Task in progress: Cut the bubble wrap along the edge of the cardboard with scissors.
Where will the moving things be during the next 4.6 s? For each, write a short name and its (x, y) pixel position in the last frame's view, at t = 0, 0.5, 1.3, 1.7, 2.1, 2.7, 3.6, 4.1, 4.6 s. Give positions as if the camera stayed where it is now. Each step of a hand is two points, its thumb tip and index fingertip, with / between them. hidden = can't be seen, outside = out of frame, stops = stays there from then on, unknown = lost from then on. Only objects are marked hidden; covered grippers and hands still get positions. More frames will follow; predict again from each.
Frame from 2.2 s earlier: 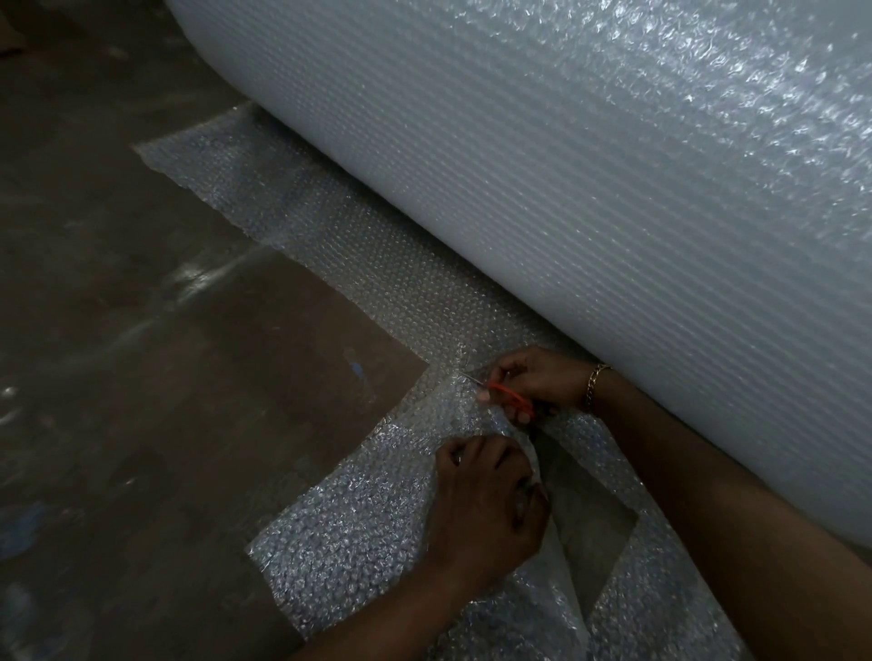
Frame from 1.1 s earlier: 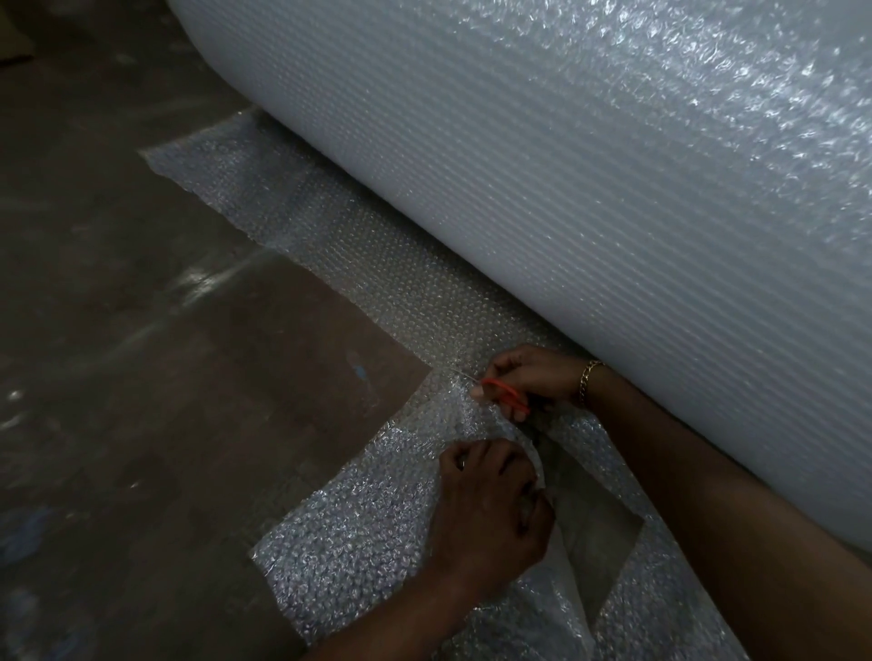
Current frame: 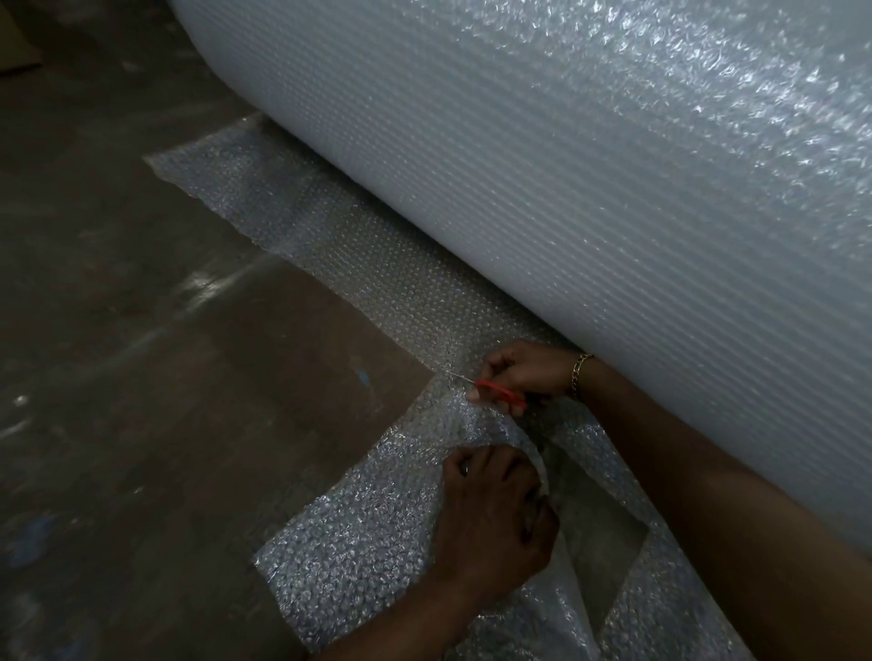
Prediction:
red-handled scissors: (488, 388) (485, 386) (477, 394) (480, 391) (476, 392) (475, 408) hidden hidden hidden
clear square bubble wrap sheet: (450, 553) (450, 552) (449, 553) (448, 554) (449, 556) (448, 558) (441, 601) (458, 593) (464, 634)
whitish folded bubble wrap piece: (409, 534) (409, 534) (408, 533) (407, 535) (408, 536) (410, 536) (424, 568) (450, 568) (456, 606)
left hand: (544, 500)/(532, 498) (545, 501)/(534, 498) (546, 502)/(535, 499) (544, 500)/(532, 498) (544, 500)/(534, 496) (546, 502)/(532, 499) (552, 507)/(529, 503) (557, 498)/(522, 486) (561, 536)/(544, 512)
right hand: (468, 394)/(484, 392) (466, 405)/(481, 391) (465, 398)/(478, 382) (475, 387)/(478, 380) (468, 399)/(477, 380) (461, 404)/(472, 387) (602, 564)/(625, 556) outside outside

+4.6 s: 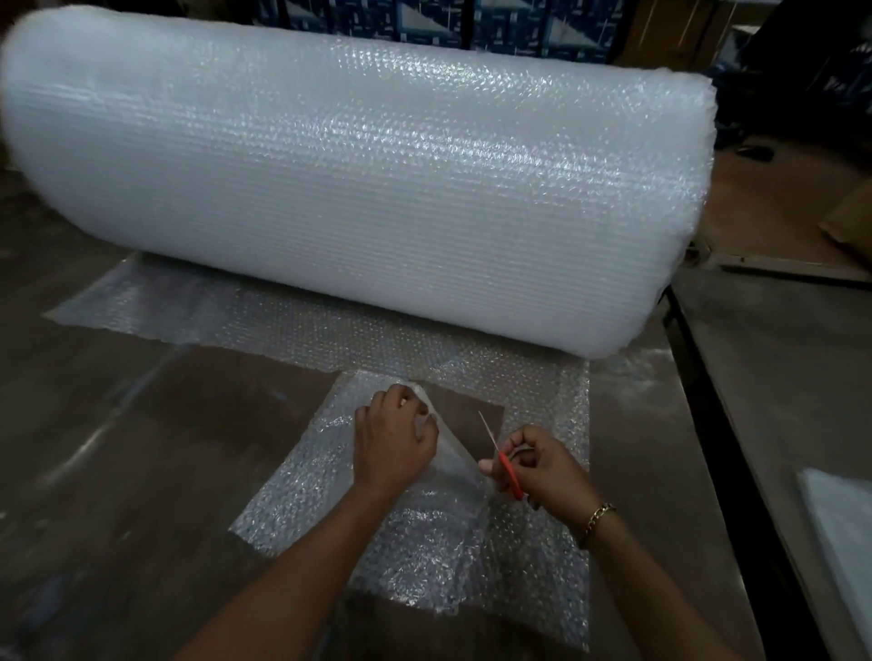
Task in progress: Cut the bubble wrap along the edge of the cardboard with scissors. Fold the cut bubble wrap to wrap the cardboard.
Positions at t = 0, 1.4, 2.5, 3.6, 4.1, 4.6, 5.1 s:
red-handled scissors: (504, 462) (181, 479) (188, 492) stops
clear square bubble wrap sheet: (384, 496) (336, 481) (374, 480) (383, 485) (381, 487) (375, 496) (356, 524)
whitish folded bubble wrap piece: (375, 484) (332, 468) (380, 471) (395, 478) (393, 480) (386, 487) (372, 512)
left hand: (428, 419)/(420, 416) (219, 471)/(211, 479) (335, 427)/(335, 405) (407, 424)/(428, 395) (421, 416)/(437, 401) (344, 410)/(350, 390) (312, 457)/(322, 432)
right hand: (481, 464)/(505, 456) (319, 476)/(316, 483) (469, 435)/(489, 410) (500, 437)/(499, 429) (506, 436)/(504, 429) (479, 493)/(487, 484) (459, 528)/(461, 508)

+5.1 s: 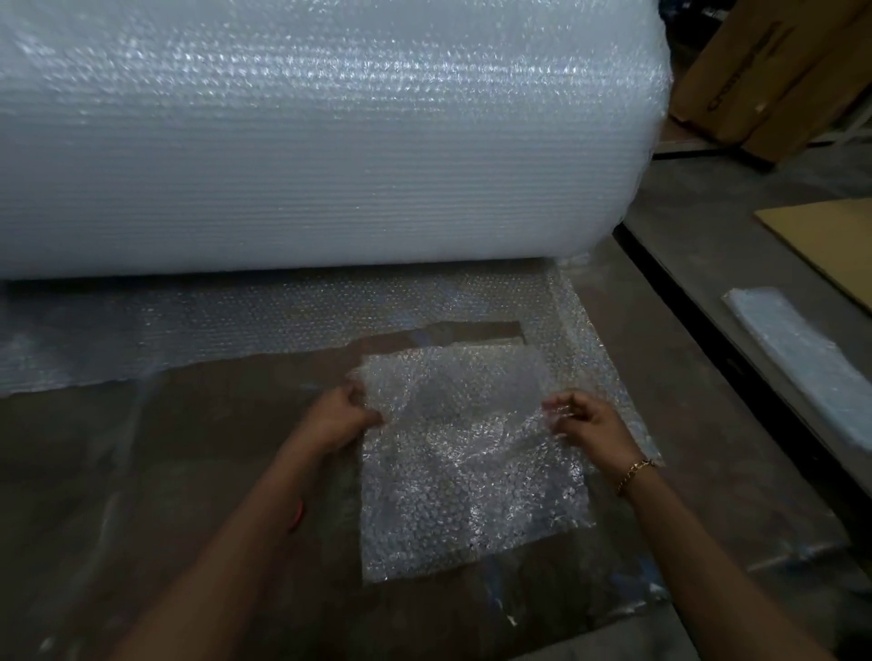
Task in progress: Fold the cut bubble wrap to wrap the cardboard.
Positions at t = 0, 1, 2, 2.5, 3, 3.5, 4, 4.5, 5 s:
clear square bubble wrap sheet: (467, 457) (455, 464) (455, 464) (488, 429) (461, 435) (442, 440) (442, 446) (438, 457) (446, 485)
whitish folded bubble wrap piece: (467, 444) (466, 412) (589, 442) (611, 396) (590, 389) stops
left hand: (384, 424)/(371, 402) (379, 353)/(376, 358) (524, 424)/(511, 412) (445, 416)/(429, 415) (384, 451)/(358, 424) (342, 408)/(325, 380) (347, 380)/(352, 377) (346, 429)/(319, 405) (360, 527)/(364, 511)
right hand: (548, 423)/(544, 406) (559, 412)/(562, 396) (608, 425)/(595, 394) (632, 369)/(643, 359) (548, 406)/(550, 398) (514, 381)/(509, 344) (508, 371)/(499, 347) (514, 406)/(519, 390) (547, 474)/(533, 464)

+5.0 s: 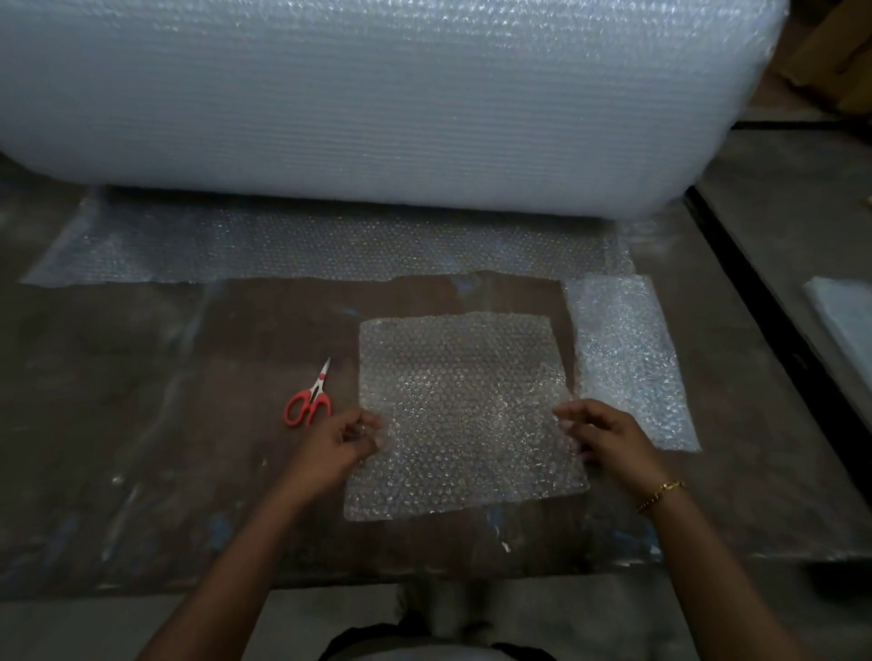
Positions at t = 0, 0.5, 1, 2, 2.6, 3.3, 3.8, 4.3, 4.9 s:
clear square bubble wrap sheet: (463, 412) (483, 454) (484, 468) (473, 429) (473, 427) (476, 431) stops
left hand: (380, 441)/(385, 428) (360, 514)/(376, 476) (357, 469)/(355, 477) (369, 422)/(365, 446) (366, 422)/(363, 439) (369, 433)/(364, 458) (386, 415)/(372, 421) (461, 434)/(435, 391) (418, 445)/(373, 403)
right hand: (566, 427)/(554, 414) (596, 489)/(583, 478) (600, 448)/(600, 449) (564, 386)/(562, 393) (559, 379)/(562, 390) (565, 385)/(568, 395) (552, 380)/(556, 375) (478, 427)/(482, 378) (519, 409)/(540, 363)

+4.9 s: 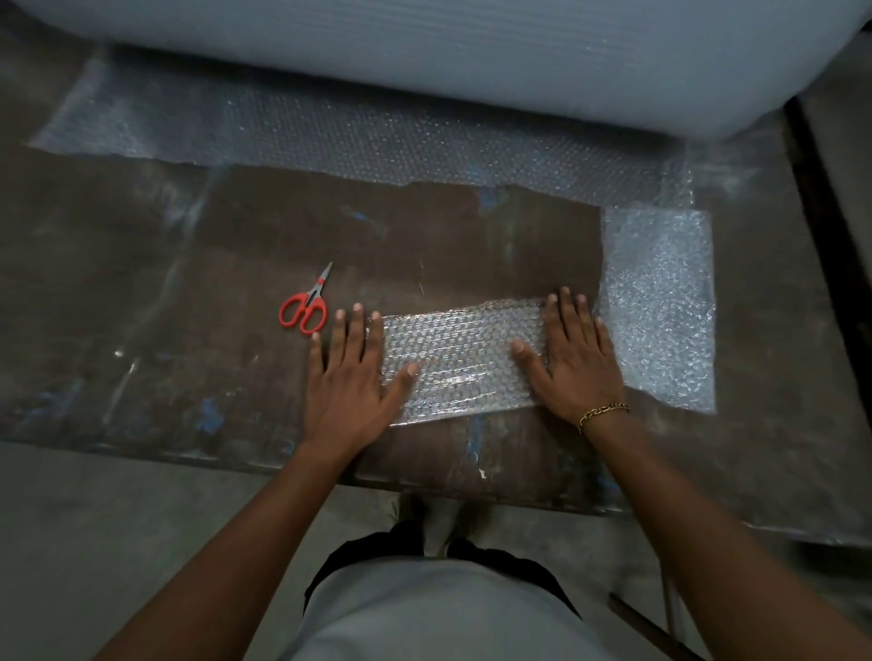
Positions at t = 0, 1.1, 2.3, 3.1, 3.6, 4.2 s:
clear square bubble wrap sheet: (466, 361) (465, 360) (464, 361) (470, 385) (471, 337) (586, 363)
left hand: (409, 361)/(370, 314) (456, 366)/(444, 318) (410, 374)/(374, 318) (383, 330)/(367, 311) (417, 303)/(376, 278) (552, 367)/(572, 300)
right hand: (522, 340)/(556, 295) (466, 366)/(475, 316) (513, 352)/(561, 309) (471, 352)/(471, 325) (500, 311)/(502, 293) (616, 361)/(636, 310)

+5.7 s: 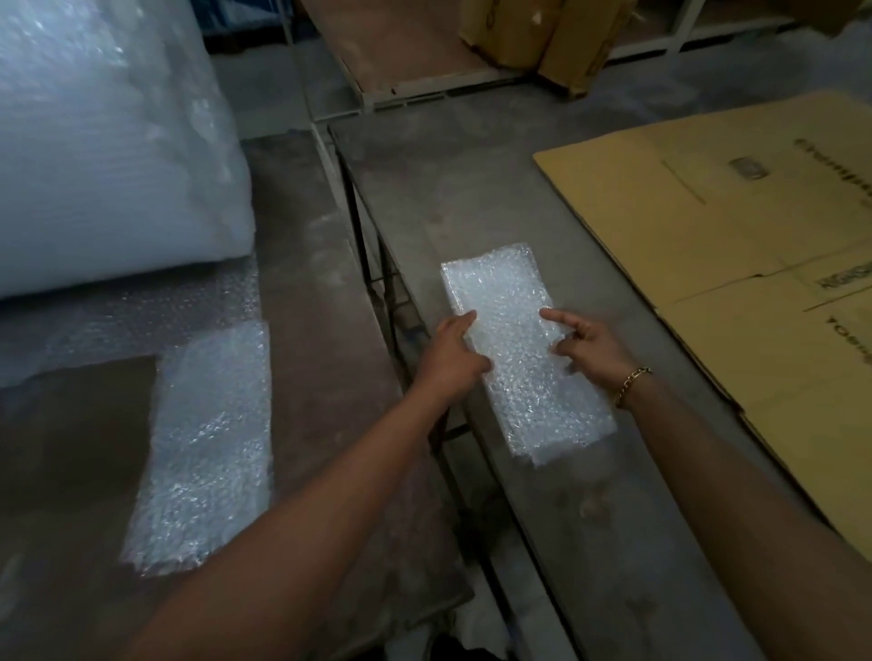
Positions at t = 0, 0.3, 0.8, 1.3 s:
left hand: (490, 367)/(472, 312) (497, 363)/(475, 314) (507, 350)/(501, 307) (507, 342)/(497, 297)
right hand: (556, 348)/(542, 313) (558, 350)/(542, 317) (521, 352)/(528, 313) (519, 357)/(537, 317)

